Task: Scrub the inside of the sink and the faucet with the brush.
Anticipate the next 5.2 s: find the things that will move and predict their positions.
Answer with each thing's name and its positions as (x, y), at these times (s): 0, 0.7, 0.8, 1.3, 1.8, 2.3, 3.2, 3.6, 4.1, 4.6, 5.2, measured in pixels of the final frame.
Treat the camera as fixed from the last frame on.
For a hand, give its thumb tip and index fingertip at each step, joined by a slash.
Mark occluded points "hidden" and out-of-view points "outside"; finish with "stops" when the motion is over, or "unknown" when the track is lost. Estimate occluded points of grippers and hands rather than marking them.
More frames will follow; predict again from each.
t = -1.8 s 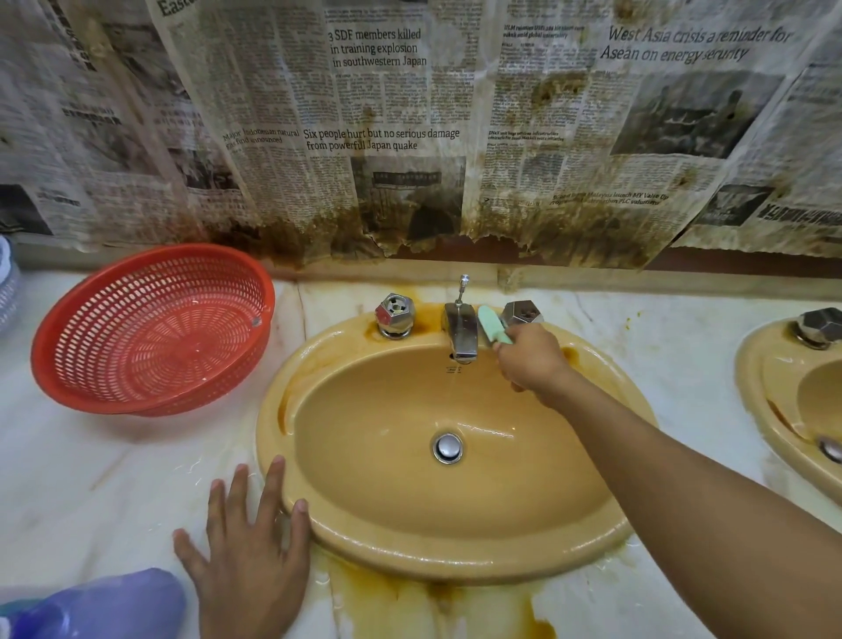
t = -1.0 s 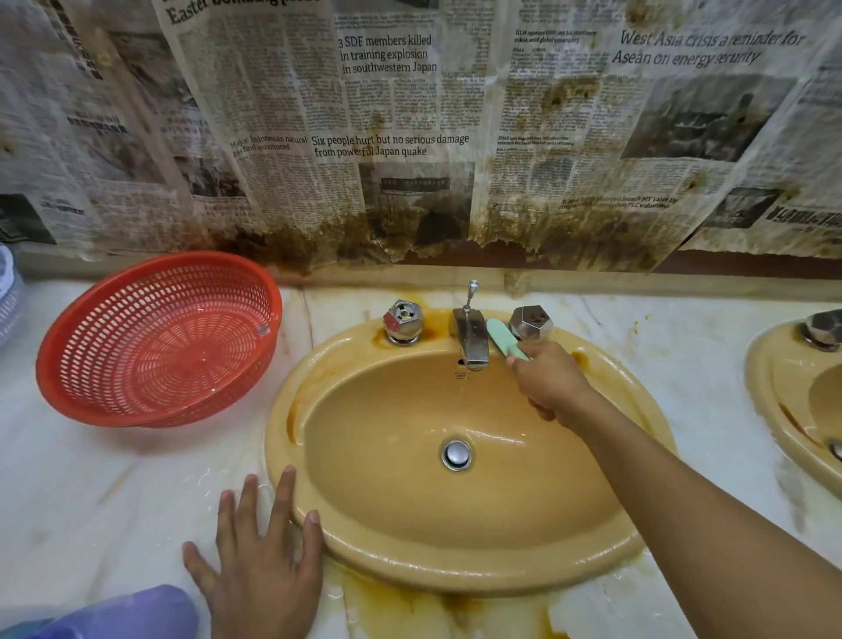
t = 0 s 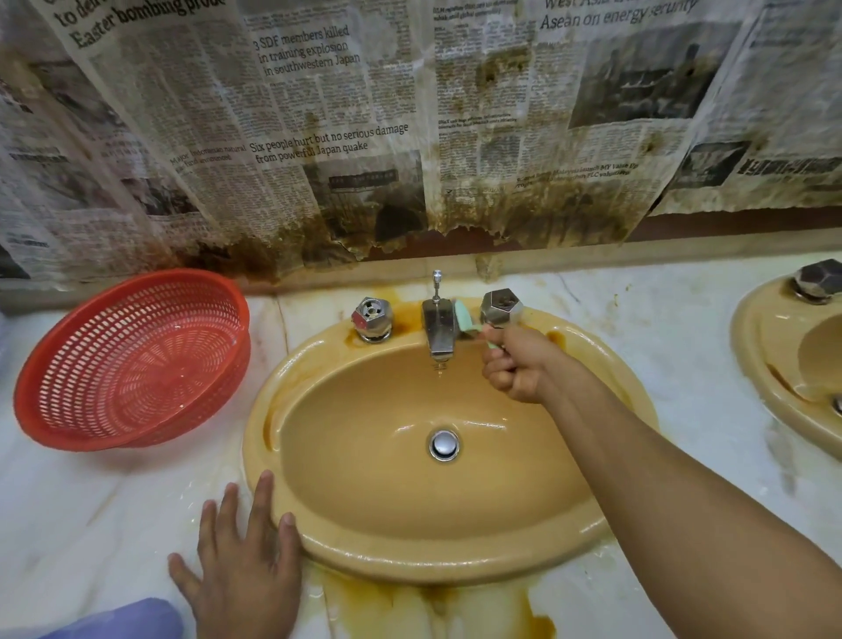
mint green scrub brush: (468, 323) (469, 321) (471, 335) (467, 347) (469, 331) (463, 309) (461, 304) (502, 371) (449, 429) (434, 413) (406, 351)
left hand: (282, 517)/(263, 474) (282, 520)/(264, 474) (282, 519)/(263, 473) (282, 520)/(260, 475) (283, 520)/(259, 476) (279, 521)/(256, 477) (278, 522)/(256, 476) (277, 516)/(261, 477) (446, 435)/(469, 468) (436, 428)/(446, 437) (398, 361)/(406, 375)
right hand: (485, 337)/(480, 336) (480, 338)/(470, 331) (485, 353)/(477, 349) (482, 361)/(481, 360) (486, 348)/(479, 344) (478, 327)/(479, 322) (473, 322)/(481, 326) (517, 390)/(511, 369) (464, 471)/(450, 437) (597, 433)/(593, 406) (685, 469)/(691, 431)

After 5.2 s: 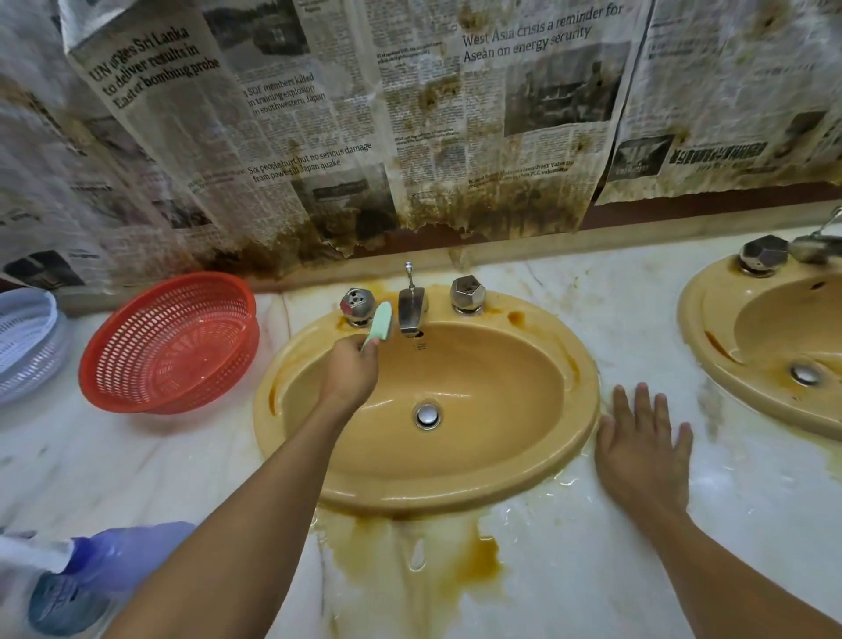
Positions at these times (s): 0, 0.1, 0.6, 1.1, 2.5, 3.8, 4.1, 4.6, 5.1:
mint green scrub brush: (379, 328) (384, 325) (389, 311) (390, 311) (386, 298) (388, 293) (386, 319) (401, 292) (406, 306)
left hand: (371, 336)/(380, 349) (378, 329)/(381, 343) (379, 312)/(382, 320) (379, 321)/(384, 318) (377, 315)/(381, 316) (382, 296)/(386, 310) (375, 322)/(378, 327) (389, 286)/(394, 288) (391, 302)/(396, 302)

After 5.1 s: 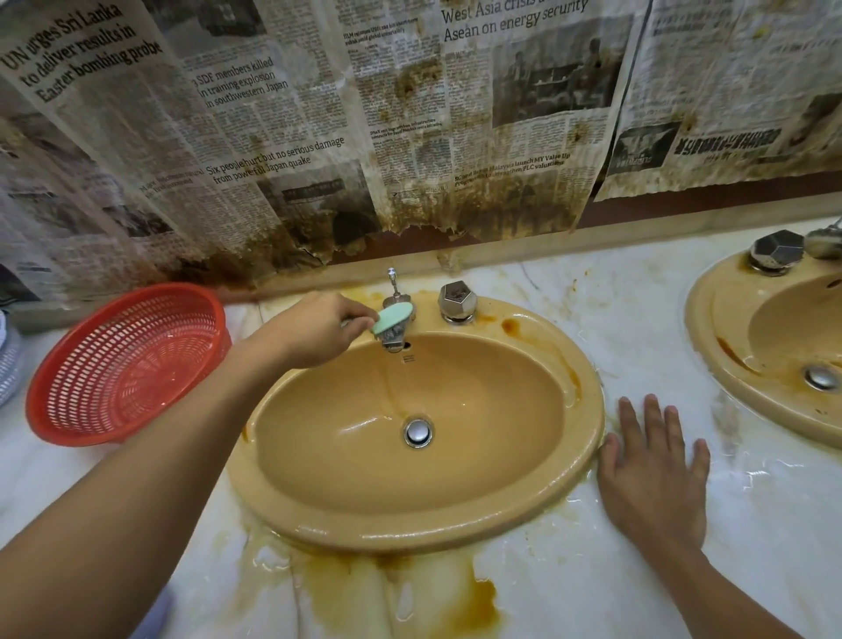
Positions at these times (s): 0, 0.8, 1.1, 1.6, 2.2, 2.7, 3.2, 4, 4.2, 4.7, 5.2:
mint green scrub brush: (387, 319) (328, 316) (327, 321) (346, 343) (356, 338) (349, 353) (314, 343) (313, 326) (310, 303) (339, 295) (301, 316)
left hand: (370, 316)/(377, 314) (313, 322)/(319, 318) (314, 331)/(318, 325) (328, 360)/(334, 341) (346, 359)/(351, 348) (334, 364)/(342, 353) (301, 352)/(312, 353) (307, 325)/(315, 322) (317, 309)/(326, 305) (326, 304)/(341, 299) (291, 323)/(309, 315)

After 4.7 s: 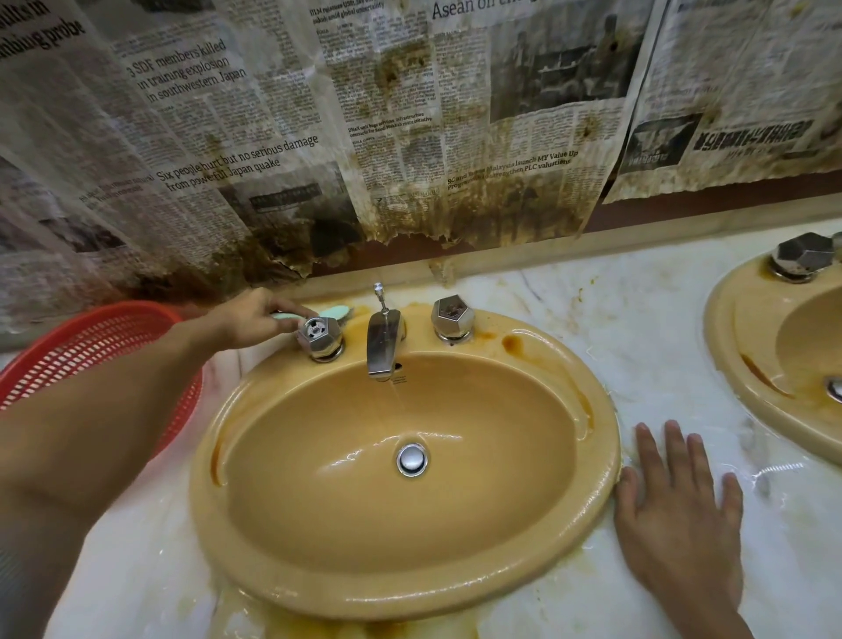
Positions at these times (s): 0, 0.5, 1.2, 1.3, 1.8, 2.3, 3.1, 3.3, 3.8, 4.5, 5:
mint green scrub brush: (320, 314) (277, 338) (303, 381) (300, 384) (218, 407) (221, 428) (201, 468) (220, 421) (190, 486) (209, 552) (226, 586)
left hand: (306, 324)/(322, 318) (266, 347)/(286, 337) (297, 393)/(300, 381) (288, 404)/(291, 387) (209, 432)/(223, 424) (209, 457)/(218, 432) (186, 495)/(194, 471) (212, 440)/(218, 421) (178, 508)/(184, 484) (189, 589)/(203, 550) (216, 624)/(223, 581)

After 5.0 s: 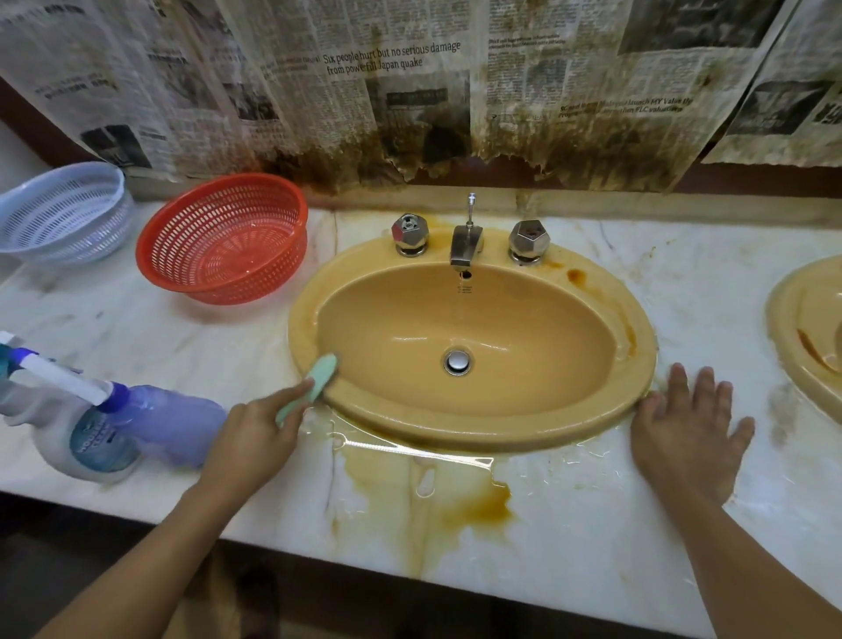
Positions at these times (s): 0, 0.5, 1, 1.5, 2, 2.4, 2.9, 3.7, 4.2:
mint green scrub brush: (313, 385) (320, 390) (383, 362) (410, 401) (468, 441) (490, 450) (310, 414) (385, 448) (412, 458)
left hand: (303, 405)/(311, 382) (310, 409)/(316, 382) (388, 420)/(391, 385) (299, 437)/(286, 393) (305, 438)/(295, 388) (306, 439)/(299, 391) (295, 437)/(269, 389) (298, 440)/(295, 393) (297, 440)/(294, 391)
right hand: (664, 398)/(688, 371) (661, 399)/(682, 377) (390, 397)/(410, 446) (432, 420)/(426, 448) (483, 462)/(485, 484) (501, 472)/(504, 463) (326, 428)/(339, 431) (397, 464)/(412, 451) (424, 472)/(435, 447)

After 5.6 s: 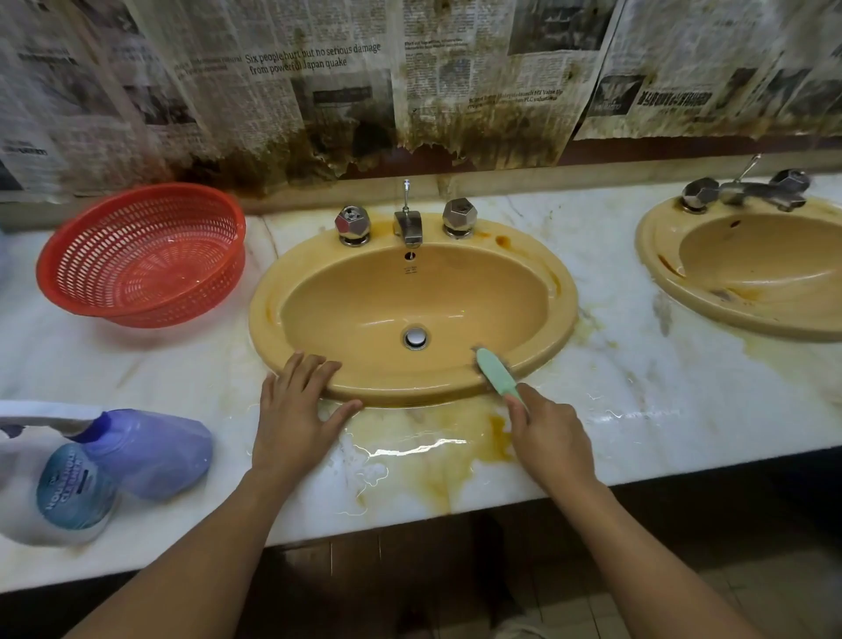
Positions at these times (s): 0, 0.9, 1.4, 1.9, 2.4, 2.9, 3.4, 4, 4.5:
mint green scrub brush: (501, 378) (569, 357) (586, 331) (585, 336) (564, 287) (556, 263) (516, 246) (520, 229) (486, 217)
left hand: (355, 400)/(336, 369) (377, 395)/(352, 374) (370, 400)/(352, 370) (369, 401)/(343, 371) (370, 400)/(343, 372) (363, 393)/(330, 366) (341, 374)/(310, 353) (337, 370)/(312, 355) (335, 369)/(314, 357)
right hand: (514, 390)/(515, 383) (574, 371)/(564, 390) (595, 341)/(593, 358) (598, 347)/(595, 368) (577, 292)/(582, 309) (567, 266)/(578, 280) (532, 244)/(538, 261) (533, 226)/(540, 240) (497, 210)/(504, 223)

